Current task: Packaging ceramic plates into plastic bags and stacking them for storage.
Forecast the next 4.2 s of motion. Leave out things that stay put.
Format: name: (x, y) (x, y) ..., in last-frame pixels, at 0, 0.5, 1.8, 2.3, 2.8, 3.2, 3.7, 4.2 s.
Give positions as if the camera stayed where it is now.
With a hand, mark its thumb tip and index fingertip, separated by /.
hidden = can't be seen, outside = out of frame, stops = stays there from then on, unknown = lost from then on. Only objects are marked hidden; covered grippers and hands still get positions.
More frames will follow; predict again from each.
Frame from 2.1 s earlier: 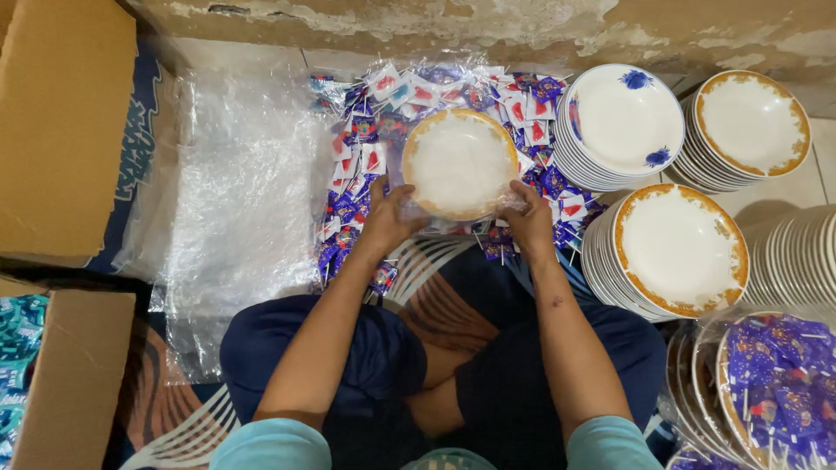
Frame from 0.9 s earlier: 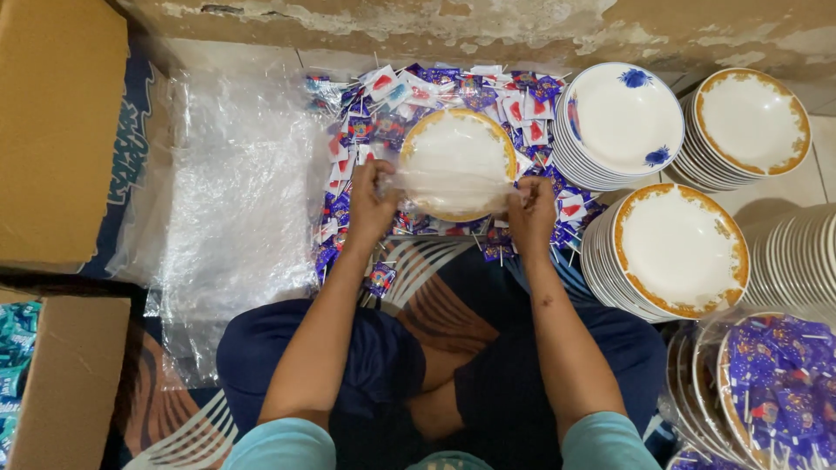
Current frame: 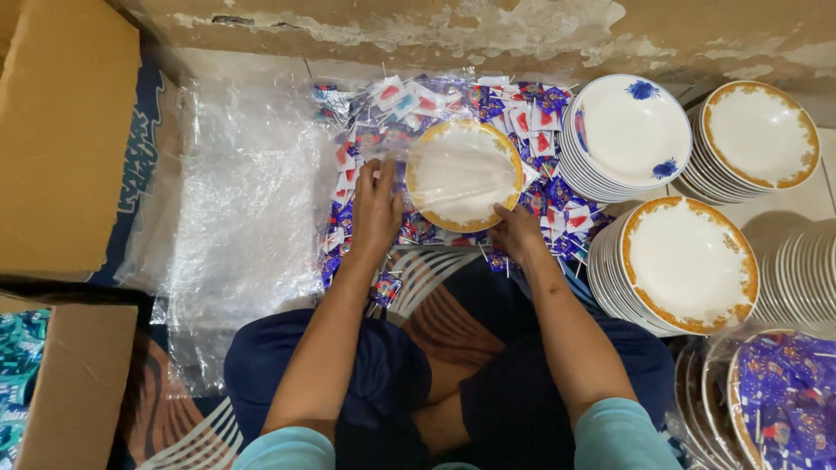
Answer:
white plate with gold rim: (464, 175) (547, 199) (488, 216) (474, 169) (431, 169) (441, 151) (447, 198) (444, 182)
clear plastic bag: (438, 162) (434, 159) (459, 171) (453, 169) (430, 179) (441, 149) (447, 212) (446, 192)
left hand: (394, 192)/(393, 161) (387, 192)/(385, 153) (424, 216)/(419, 186) (442, 244)/(442, 211) (395, 188)/(394, 183) (392, 141)/(386, 146) (419, 238)/(413, 224) (389, 195)/(377, 186)
right hand: (493, 204)/(499, 201) (612, 191)/(628, 178) (545, 217)/(552, 203) (505, 193)/(533, 184) (490, 165)/(496, 171) (518, 115)/(510, 128) (490, 225)/(492, 224) (483, 204)/(494, 184)

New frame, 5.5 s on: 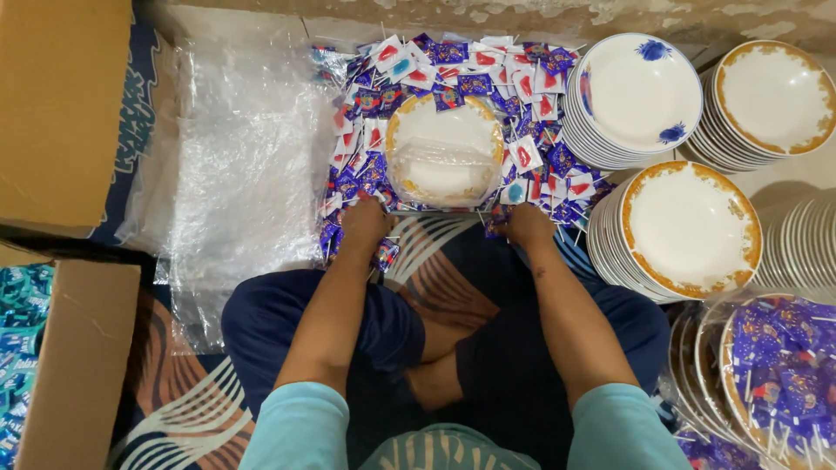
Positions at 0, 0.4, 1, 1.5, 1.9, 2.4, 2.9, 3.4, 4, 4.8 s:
purple wrapped lollipop: hidden (367, 196) (425, 182) (425, 136) stops
purple wrapped lollipop: hidden hidden (459, 188) (450, 131) (450, 131) (450, 131) (450, 131) (450, 131) hidden hidden
purple wrapped lollipop: hidden hidden hidden hidden hidden hidden (417, 179) (419, 197) (444, 128) (444, 128)
purple wrapped lollipop: hidden hidden hidden hidden hidden hidden hidden (465, 203) (466, 141) (466, 141)
left hand: (392, 219)/(379, 213) (368, 209)/(352, 208) (407, 198)/(400, 201) (414, 184)/(411, 182) (353, 176)/(355, 181) (369, 203)/(366, 186) (386, 193)/(383, 187) (406, 214)/(402, 204) (422, 192)/(426, 187) (410, 227)/(407, 195)
right hand: (495, 228)/(518, 218) (531, 195)/(530, 201) (470, 201)/(475, 198) (445, 198)/(455, 185) (527, 198)/(515, 183) (503, 217)/(505, 207) (524, 214)/(522, 207) (467, 228)/(474, 226) (480, 189)/(472, 174) (499, 232)/(500, 216)

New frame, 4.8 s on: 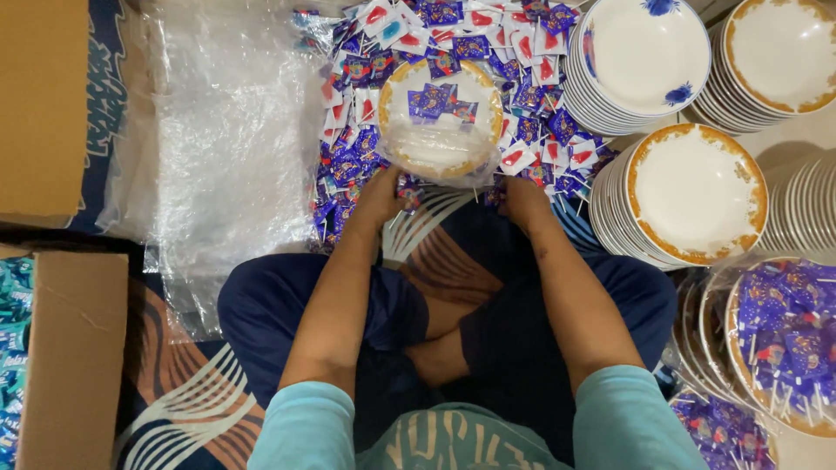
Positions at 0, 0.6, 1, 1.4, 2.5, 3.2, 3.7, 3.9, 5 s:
purple wrapped lollipop: (409, 197) (416, 199) (431, 164) (437, 132) (437, 132) (437, 132) hidden hidden hidden
purple wrapped lollipop: (494, 197) (498, 201) (456, 165) (461, 130) (461, 130) (461, 130) hidden hidden hidden
purple wrapped lollipop: hidden hidden hidden hidden (419, 191) (434, 167) (434, 137) (426, 128) (432, 116)
purple wrapped lollipop: hidden hidden hidden hidden hidden (467, 166) (463, 107) stops
left hand: (409, 205)/(404, 170) (393, 212)/(403, 208) (426, 175)/(420, 176) (416, 165)/(430, 160) (398, 197)/(401, 188) (424, 183)/(424, 182) (432, 169)/(436, 157) (425, 166)/(430, 154) (373, 159)/(388, 159)
right hand: (500, 206)/(501, 190) (521, 216)/(520, 218) (461, 178)/(463, 176) (465, 163)/(468, 139) (480, 192)/(492, 195) (487, 187)/(492, 190) (468, 167)/(460, 154) (465, 172)/(463, 165) (532, 168)/(528, 137)

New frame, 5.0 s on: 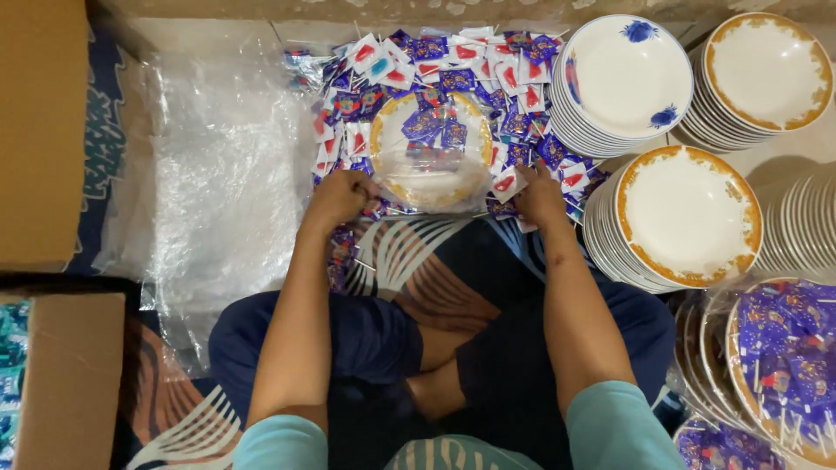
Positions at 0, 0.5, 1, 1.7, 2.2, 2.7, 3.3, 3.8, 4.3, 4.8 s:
purple wrapped lollipop: hidden (500, 207) (511, 177) (460, 195) (445, 158) hidden hidden hidden hidden hidden
purple wrapped lollipop: hidden hidden (359, 202) (410, 195) (418, 154) hidden hidden hidden hidden hidden
purple wrapped lollipop: hidden hidden hidden hidden hidden hidden hidden hidden (428, 213) (416, 156)
purple wrapped lollipop: hidden hidden hidden hidden hidden hidden hidden hidden (473, 220) (440, 168)
left hand: (363, 198)/(378, 196) (368, 200)/(367, 193) (349, 191)/(350, 182) (389, 208)/(388, 202) (403, 186)/(410, 178) (352, 206)/(365, 203) (355, 201)/(356, 185) (351, 209)/(348, 204) (403, 229)/(406, 224) (421, 186)/(415, 169)
right hand: (523, 197)/(518, 168) (512, 217)/(500, 204) (510, 206)/(504, 200) (467, 227)/(471, 234) (448, 199)/(454, 174) (515, 209)/(511, 201) (510, 235)/(509, 226) (500, 245)/(503, 236) (495, 237)/(497, 236) (446, 181)/(449, 175)

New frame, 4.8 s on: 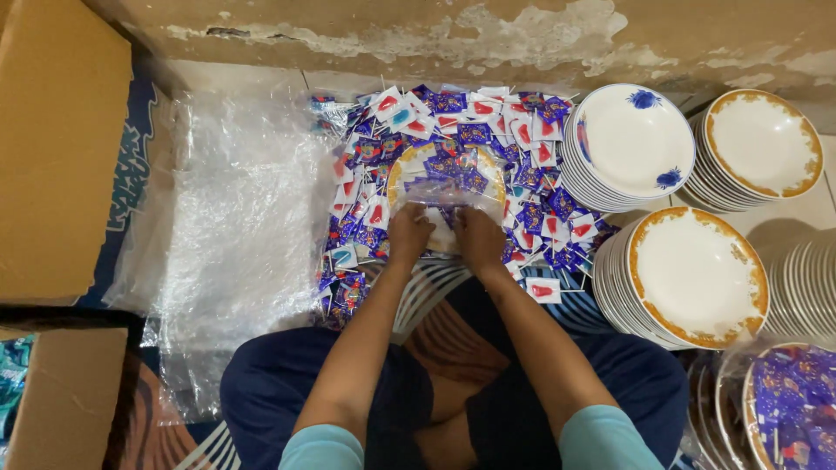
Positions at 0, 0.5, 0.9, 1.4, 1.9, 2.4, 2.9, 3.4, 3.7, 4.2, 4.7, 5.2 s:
white and blue wrapped lollipop: hidden hidden hidden hidden (405, 253) (425, 227) (419, 216) hidden hidden hidden hidden hidden
purple and white wrapped lollipop: hidden hidden hidden (499, 264) (482, 251) (459, 229) (455, 218) (454, 213) (446, 215) (454, 218) (454, 218) hidden
left hand: (432, 225)/(426, 209) (389, 241)/(397, 238) (377, 287)/(381, 281) (391, 281)/(386, 277) (391, 260)/(397, 250) (409, 238)/(408, 239) (412, 232)/(408, 232) (422, 208)/(425, 215) (420, 214)/(421, 216) (422, 238)/(430, 216) (423, 278)/(421, 278) (465, 277)/(457, 280)
right hand: (458, 222)/(459, 216) (514, 253)/(503, 252) (522, 264)/(518, 259) (523, 268)/(520, 267) (510, 262)/(508, 255) (484, 252)/(490, 250) (457, 233)/(463, 233) (448, 236)/(448, 238) (455, 227)/(457, 229) (478, 230)/(466, 227) (477, 283)/(501, 282) (484, 291)/(492, 287)

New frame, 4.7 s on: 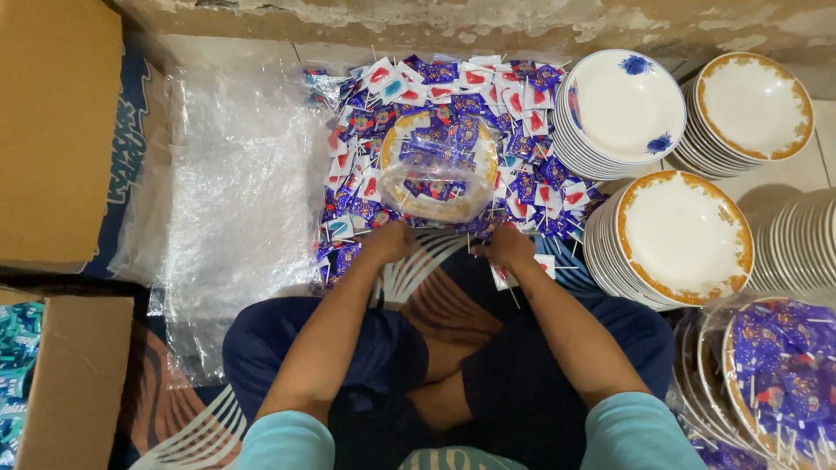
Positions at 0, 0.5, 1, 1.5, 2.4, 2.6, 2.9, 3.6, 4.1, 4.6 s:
purple wrapped lollipop: hidden (463, 230) (422, 189) (425, 167) hidden hidden hidden hidden hidden hidden
purple wrapped lollipop: (479, 228) (485, 225) (454, 193) (440, 175) hidden hidden hidden hidden hidden hidden
purple wrapped lollipop: hidden hidden hidden hidden hidden hidden hidden hidden (504, 202) (520, 175)
left hand: (415, 246)/(414, 246) (457, 245)/(450, 248) (415, 212)/(413, 211) (421, 169)/(415, 172) (355, 251)/(354, 216) (360, 225)/(361, 206) (416, 237)/(401, 198) (410, 228)/(422, 219) (427, 238)/(433, 234) (432, 238)/(435, 228)
right hand: (469, 250)/(493, 249) (476, 258)/(485, 255) (465, 215)/(474, 218) (444, 172)/(444, 167) (504, 273)/(510, 217) (504, 248)/(509, 230) (475, 229)/(489, 209) (482, 242)/(491, 251) (504, 227)/(503, 229) (517, 202)/(516, 206)

